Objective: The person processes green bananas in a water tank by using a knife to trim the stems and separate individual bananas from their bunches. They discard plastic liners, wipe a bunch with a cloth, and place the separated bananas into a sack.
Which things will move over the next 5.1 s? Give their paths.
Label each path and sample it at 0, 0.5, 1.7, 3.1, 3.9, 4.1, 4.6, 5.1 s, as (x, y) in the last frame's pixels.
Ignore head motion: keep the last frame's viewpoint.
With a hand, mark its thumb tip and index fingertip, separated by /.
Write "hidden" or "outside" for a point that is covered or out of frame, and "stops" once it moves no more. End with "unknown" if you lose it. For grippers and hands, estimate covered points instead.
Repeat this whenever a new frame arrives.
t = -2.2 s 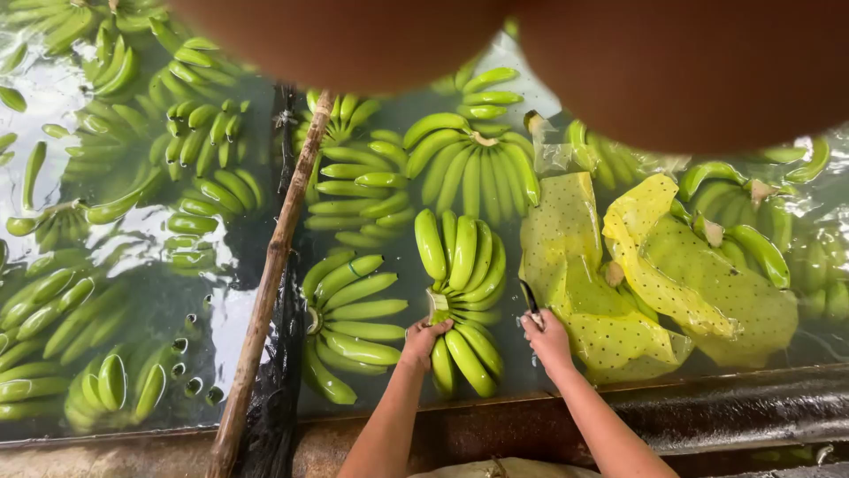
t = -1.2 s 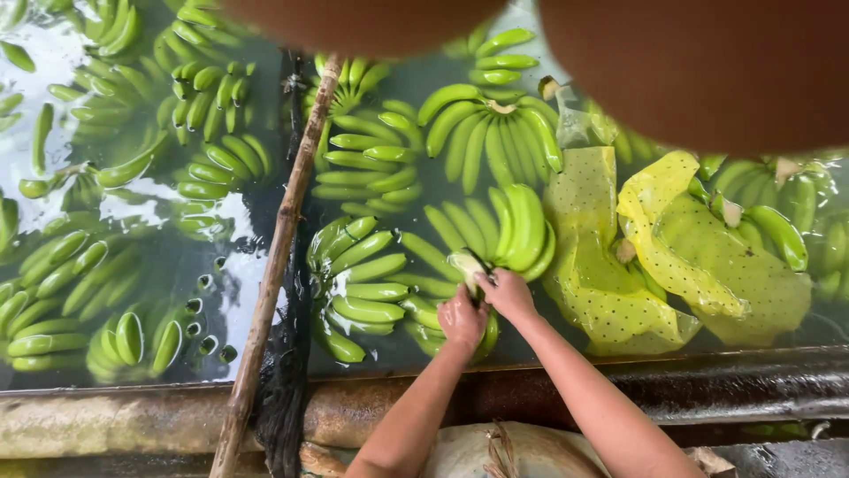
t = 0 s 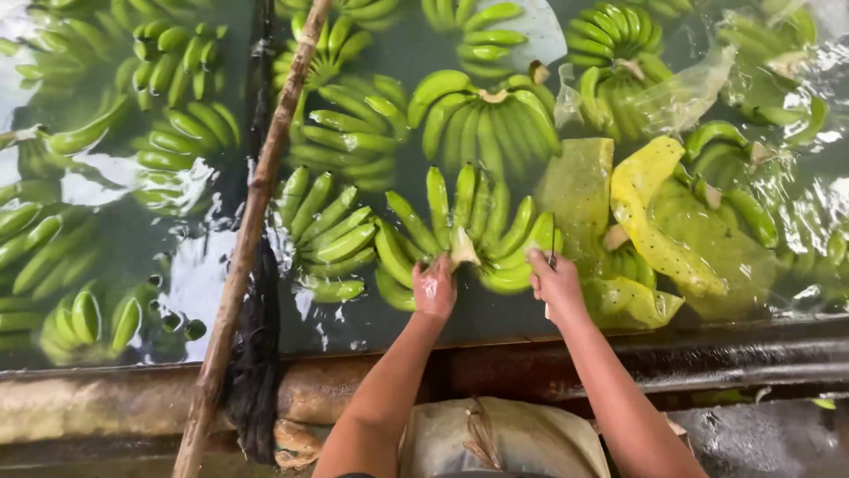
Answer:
small curved knife: (552, 260) (542, 260) (556, 268) hidden (530, 283) stops
large green banana bunch with thick stem: (466, 239) (477, 233) (480, 228) (471, 228) stops
left hand: (452, 274)/(447, 253) (423, 265)/(374, 259) (425, 272)/(428, 274) (419, 281)/(427, 280) (426, 281)/(430, 282) (426, 281)/(430, 282) (423, 282)/(426, 283) (419, 284)/(423, 283)
right hand: (531, 250)/(525, 262) (526, 258)/(522, 264) (541, 265)/(538, 258) (639, 273)/(657, 266) (534, 294)/(538, 283) stops

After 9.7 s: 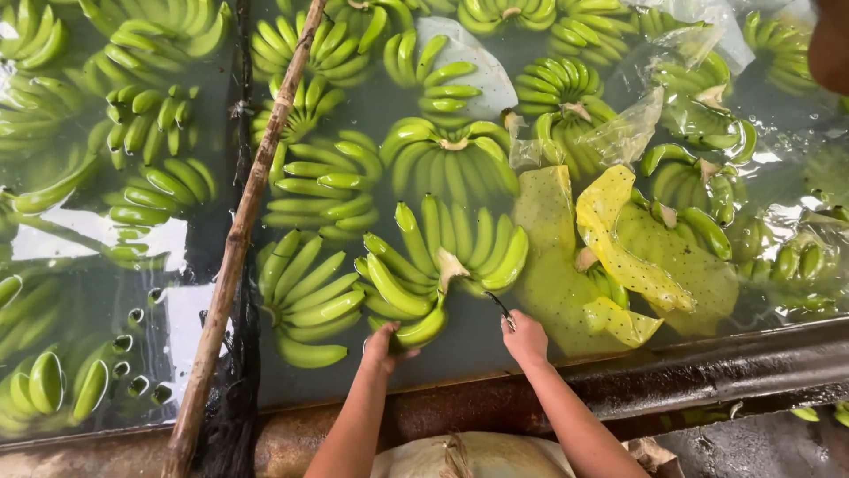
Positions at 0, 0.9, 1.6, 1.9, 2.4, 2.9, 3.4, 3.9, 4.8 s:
small curved knife: (505, 312) (508, 316) (509, 319) (510, 317) (511, 319) (512, 306) (513, 308) (483, 291) (484, 286)
left hand: (396, 322)/(401, 322) (399, 326)/(404, 325) (393, 326)/(400, 324) (397, 328)/(404, 326) (400, 327)/(402, 328) (405, 333)/(405, 335) (414, 336)/(418, 335) (418, 337)/(423, 337) (438, 343)/(438, 338)
right hand: (503, 318)/(509, 318) (506, 322)/(512, 324) (506, 326)/(512, 325) (507, 323)/(513, 323) (508, 325)/(513, 325) (520, 311)/(514, 320) (514, 312)/(508, 317) (488, 293)/(481, 303) (490, 282)/(485, 295)

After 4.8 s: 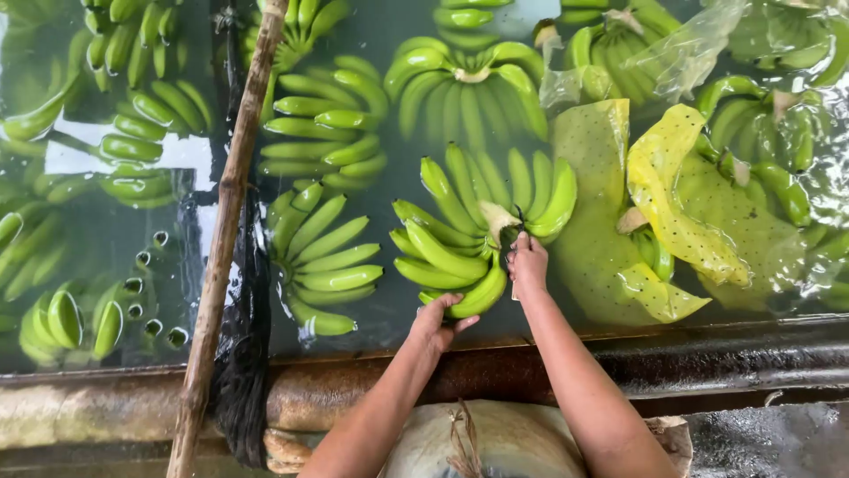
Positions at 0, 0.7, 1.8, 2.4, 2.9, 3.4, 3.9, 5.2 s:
small curved knife: (513, 236) (513, 213) (539, 230) (508, 208) (584, 238) (500, 258) (763, 405) (578, 306)
large green banana bunch with thick stem: (482, 223) (473, 215) (479, 205) (479, 195) (481, 188) (472, 201) (470, 197) (438, 248)
pale curved stem trimming: hidden hidden (519, 247) (519, 247) (519, 247) (505, 285) (723, 412) hidden
left hand: (459, 296)/(459, 288) (460, 292)/(459, 283) (448, 281)/(435, 272) (471, 274)/(445, 269) (453, 276)/(425, 268) (424, 271)/(417, 264) (407, 251)/(407, 257) (372, 271)/(363, 264)
right hand: (521, 231)/(514, 246) (519, 219)/(524, 228) (544, 232)/(540, 248) (511, 212)/(517, 222) (577, 251)/(571, 265) (494, 267)/(509, 269) (734, 403)/(739, 419) (568, 313)/(579, 300)

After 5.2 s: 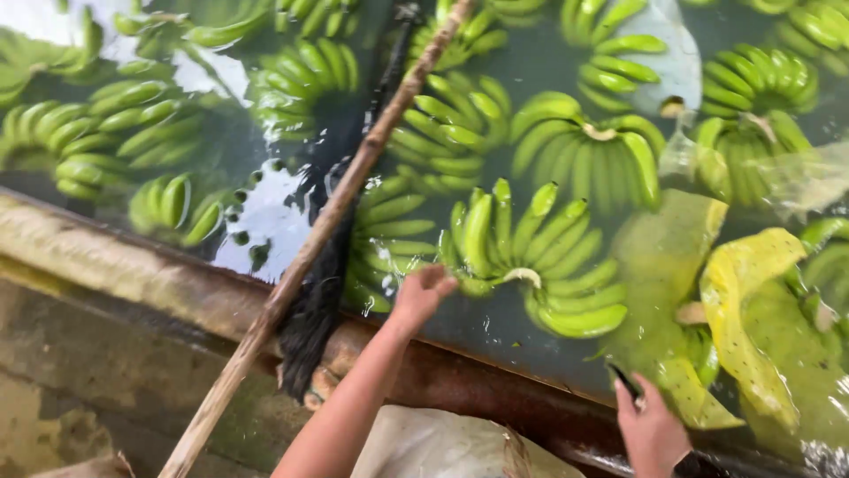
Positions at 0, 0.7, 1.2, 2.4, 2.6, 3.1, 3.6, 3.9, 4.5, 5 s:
small curved knife: (627, 385) (637, 418) (645, 422) (634, 429) (631, 424) (635, 421) (630, 414) (626, 413) (611, 406) (604, 408)
large green banana bunch with thick stem: (533, 259) (533, 259) (533, 259) (533, 259) (533, 259) (533, 259) (533, 259) (533, 259) (527, 304) (523, 300)
fan-shaped green banana bunch: (387, 243) (387, 243) (387, 243) (387, 243) (387, 243) (408, 265) (303, 249) (263, 215) (225, 193) (225, 193)
green banana bunch with dark tips: (249, 219) (273, 214) (262, 159) (257, 97) stops
left hand: (447, 276)/(439, 266) (275, 220)/(276, 225) (273, 211)/(274, 211) (340, 259)/(342, 254) (362, 291)/(368, 289) (371, 272)/(379, 268) (309, 237)/(306, 230) (256, 206)/(239, 188) (492, 331)/(509, 304) (497, 316)/(489, 303)
right hand: (616, 387)/(630, 380) (627, 422)/(637, 422) (633, 421)/(632, 415) (628, 429)/(634, 441) (628, 424)/(633, 436) (631, 426)/(632, 438) (626, 422)/(633, 429) (624, 420)/(631, 425) (611, 410)/(615, 412) (603, 414)/(611, 410)

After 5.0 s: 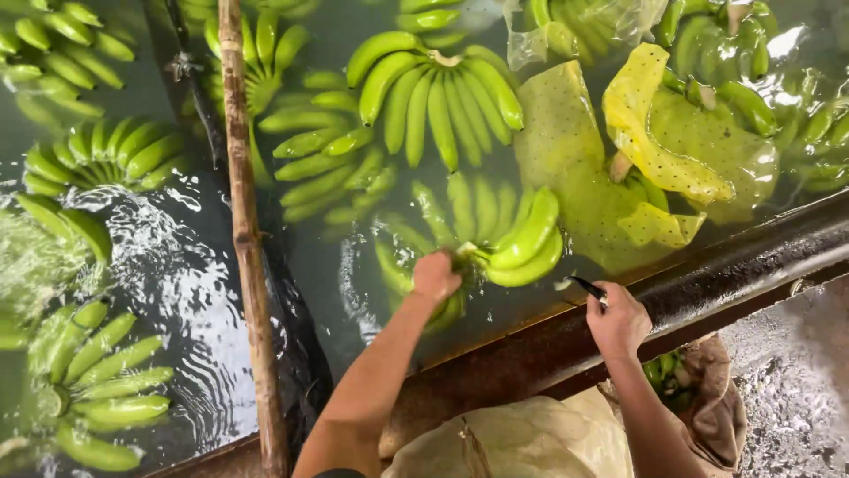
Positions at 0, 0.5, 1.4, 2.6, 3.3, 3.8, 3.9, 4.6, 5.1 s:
small curved knife: (592, 289) (592, 293) (592, 290) (450, 246) (443, 247) (437, 245) (477, 231) (531, 265) (556, 268)
large green banana bunch with thick stem: (471, 246) (447, 252) (428, 238) (432, 229) (429, 229) (420, 241) (417, 244) (428, 252) (445, 245)
single green banana: hidden hidden hidden hidden hidden hidden hidden (479, 285) (516, 284)
left hand: (459, 275)/(445, 268) (441, 257)/(412, 244) (418, 240)/(425, 245) (438, 254)/(426, 240) (438, 255)/(424, 242) (417, 270)/(406, 247) (412, 275)/(405, 250) (431, 267)/(419, 257) (456, 265)/(441, 252)
right hand: (594, 294)/(598, 286) (595, 293)/(599, 286) (596, 291)/(600, 284) (458, 260)/(468, 259) (450, 259)/(461, 259) (452, 249)/(457, 251) (466, 242)/(473, 239) (493, 287)/(501, 282) (512, 291)/(516, 277)

